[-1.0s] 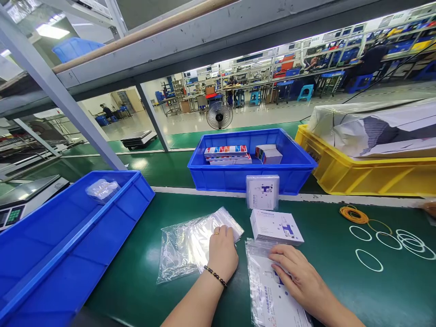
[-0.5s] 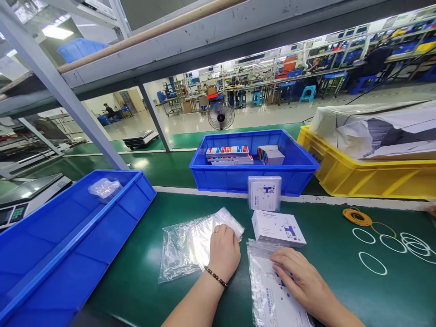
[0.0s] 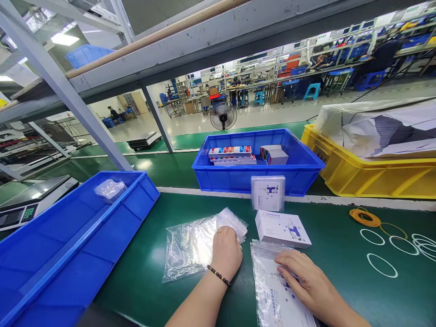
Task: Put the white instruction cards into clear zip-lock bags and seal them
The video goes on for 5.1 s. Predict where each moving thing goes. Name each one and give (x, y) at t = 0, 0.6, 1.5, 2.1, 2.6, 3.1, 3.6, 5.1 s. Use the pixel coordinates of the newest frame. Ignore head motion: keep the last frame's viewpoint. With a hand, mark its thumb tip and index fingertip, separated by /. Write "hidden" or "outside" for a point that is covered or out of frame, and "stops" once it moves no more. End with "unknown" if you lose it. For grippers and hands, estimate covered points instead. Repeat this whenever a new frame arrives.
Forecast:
clear zip-lock bag: (215, 242) (276, 294) (269, 295) (279, 299) (281, 298) (282, 289) (282, 287) (280, 293)
white instruction card: (283, 227) (283, 227) (283, 227) (283, 227) (283, 227) (283, 227) (288, 223) (280, 302)
left hand: (230, 239)/(236, 240) (270, 267)/(274, 272) (267, 248)/(268, 263) (274, 275)/(266, 285) (266, 256)/(262, 271) (267, 275)/(261, 278) (272, 267)/(261, 273) (278, 267)/(267, 268)
right hand: (280, 269)/(275, 267) (278, 273)/(266, 256) (286, 275)/(266, 256) (279, 268)/(287, 288) (283, 271)/(270, 268) (292, 277)/(302, 293) (307, 235)/(303, 224) (285, 267)/(274, 255)

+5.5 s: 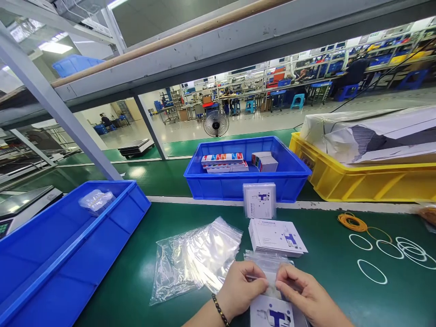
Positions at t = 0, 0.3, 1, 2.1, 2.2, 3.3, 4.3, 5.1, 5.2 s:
clear zip-lock bag: (271, 307) (269, 304) (272, 295) (272, 295) (272, 295) hidden hidden hidden hidden
white instruction card: (272, 316) (269, 311) (276, 303) (276, 303) (276, 303) hidden hidden hidden hidden
clear zip-lock bag: hidden hidden (213, 252) (211, 255) (218, 258) (271, 309) (278, 312) (282, 315) (283, 319)
white instruction card: (278, 235) (278, 235) (278, 235) (278, 235) (278, 235) (278, 235) (278, 235) (285, 251) (285, 269)
left hand: (269, 283)/(264, 285) (270, 288)/(268, 292) (221, 251)/(229, 253) (223, 257)/(228, 247) (230, 253)/(236, 248) (267, 278)/(261, 294) (261, 289)/(259, 293) (270, 292)/(271, 298) (270, 288)/(270, 293)
right hand: (272, 278)/(283, 292) (271, 282)/(279, 299) (281, 275)/(274, 264) (276, 277)/(271, 274) (275, 275)/(269, 275) (270, 284)/(270, 300) (280, 298)/(301, 316) (308, 246)/(305, 241) (303, 251)/(298, 247)

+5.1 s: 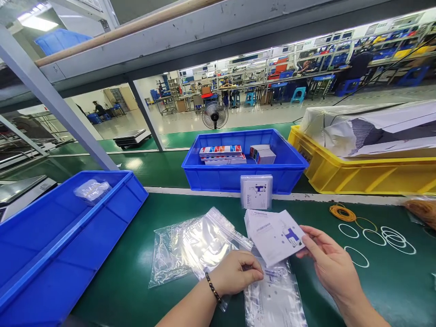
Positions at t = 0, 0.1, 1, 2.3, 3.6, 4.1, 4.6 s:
clear zip-lock bag: (272, 294) (274, 298) (268, 293) (269, 286) hidden hidden hidden
white instruction card: (279, 238) (278, 254) (269, 304) (272, 293) hidden hidden hidden
clear zip-lock bag: hidden hidden (219, 262) (227, 265) (259, 284) (268, 290) (271, 291)
left hand: (263, 275)/(263, 280) (263, 272)/(262, 275) (263, 264)/(257, 268) (231, 249)/(232, 252) (253, 265)/(248, 274) (255, 275)/(253, 278) (254, 269)/(249, 271)
right hand: (301, 234)/(298, 229) (296, 238)/(291, 234) (267, 266)/(273, 272) (263, 268)/(259, 267) (263, 268)/(261, 259) (268, 278)/(281, 294) (285, 234)/(282, 225)

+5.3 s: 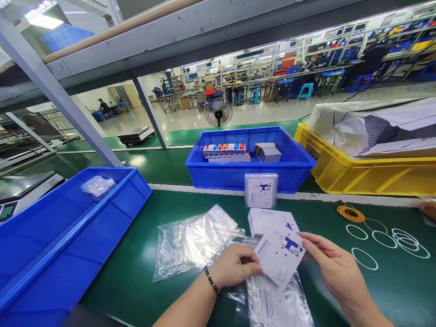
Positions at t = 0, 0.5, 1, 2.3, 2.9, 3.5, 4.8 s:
clear zip-lock bag: (278, 298) (271, 294) (270, 293) (277, 290) hidden hidden hidden
white instruction card: (280, 255) (270, 304) (270, 304) (280, 294) hidden hidden hidden
clear zip-lock bag: hidden hidden (225, 260) (249, 273) (265, 286) (268, 288) (275, 292)
white instruction card: hidden (275, 224) (275, 224) (275, 224) (275, 224) (275, 224) (286, 230)
left hand: (262, 269)/(259, 272) (270, 268)/(262, 254) (262, 263)/(259, 267) (239, 259)/(248, 250) (259, 254)/(258, 266) (255, 262)/(249, 271) (263, 274)/(265, 280)
right hand: (297, 239)/(294, 235) (275, 269)/(283, 287) (271, 262)/(280, 274) (268, 271)/(261, 253) (263, 273)/(253, 257) (266, 267)/(261, 255) (309, 228)/(307, 223)

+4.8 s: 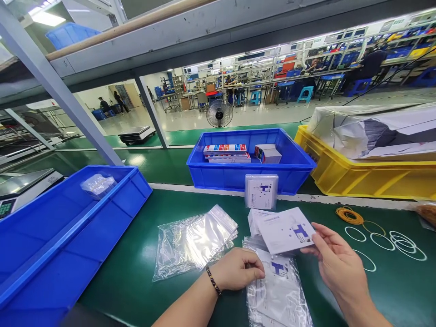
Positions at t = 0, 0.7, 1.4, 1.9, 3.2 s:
clear zip-lock bag: (275, 292) (265, 291) (268, 289) (265, 287) (272, 282)
white instruction card: (286, 231) (265, 302) (268, 300) (265, 297) (274, 289)
left hand: (263, 275)/(265, 280) (270, 267)/(264, 255) (263, 261)/(257, 258) (256, 252)/(251, 256) (222, 237)/(220, 231)
right hand: (309, 229)/(307, 224) (275, 269)/(281, 287) (272, 260)/(280, 272) (272, 261)/(278, 269) (271, 265)/(263, 258)

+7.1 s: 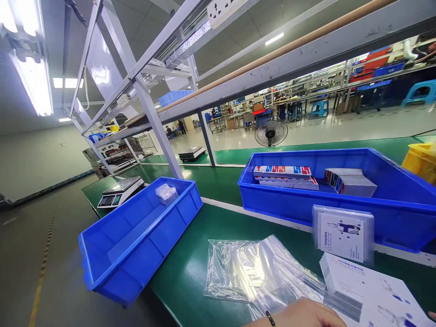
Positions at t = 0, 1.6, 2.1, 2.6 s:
clear zip-lock bag: hidden (351, 322) outside outside
clear zip-lock bag: (283, 286) (283, 286) (283, 286) (304, 317)

